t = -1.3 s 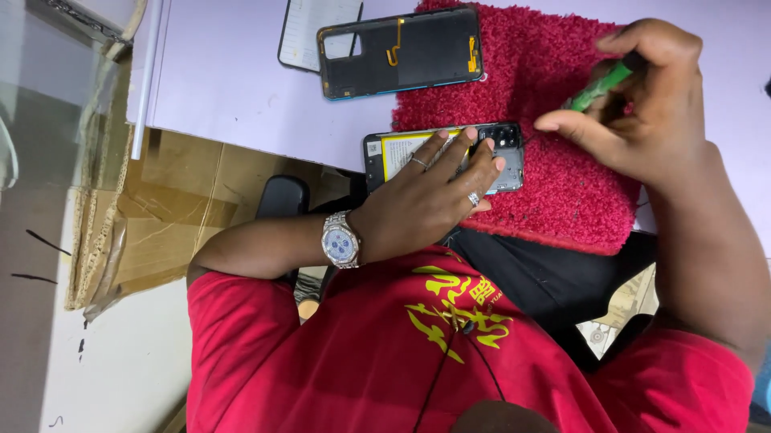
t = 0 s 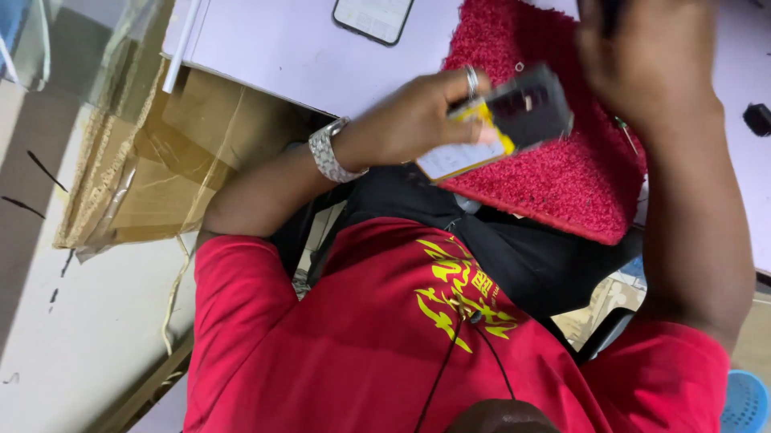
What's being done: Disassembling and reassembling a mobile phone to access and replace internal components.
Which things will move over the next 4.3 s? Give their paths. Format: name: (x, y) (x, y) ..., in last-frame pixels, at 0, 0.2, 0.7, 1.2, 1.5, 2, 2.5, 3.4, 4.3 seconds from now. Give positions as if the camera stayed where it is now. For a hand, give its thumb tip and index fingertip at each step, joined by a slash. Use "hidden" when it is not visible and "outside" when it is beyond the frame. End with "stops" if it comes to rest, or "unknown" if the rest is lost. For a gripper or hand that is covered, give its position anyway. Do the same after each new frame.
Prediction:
smartphone body with cracked screen and yellow-edged battery: (494, 125) (491, 86) (492, 102) (488, 96) (484, 100) (514, 137) (527, 162) (549, 162) (527, 130)
blue phone back cover: (657, 41) (697, 44) (501, 94) (493, 89) (489, 94) (520, 133) (548, 153) (571, 153) (545, 119)
left hand: (486, 135)/(483, 117) (492, 88)/(487, 53) (481, 78)/(492, 55) (482, 85)/(476, 59) (486, 90)/(474, 57) (491, 97)/(494, 74) (488, 132)/(486, 95) (500, 128)/(508, 82) (472, 96)/(468, 73)

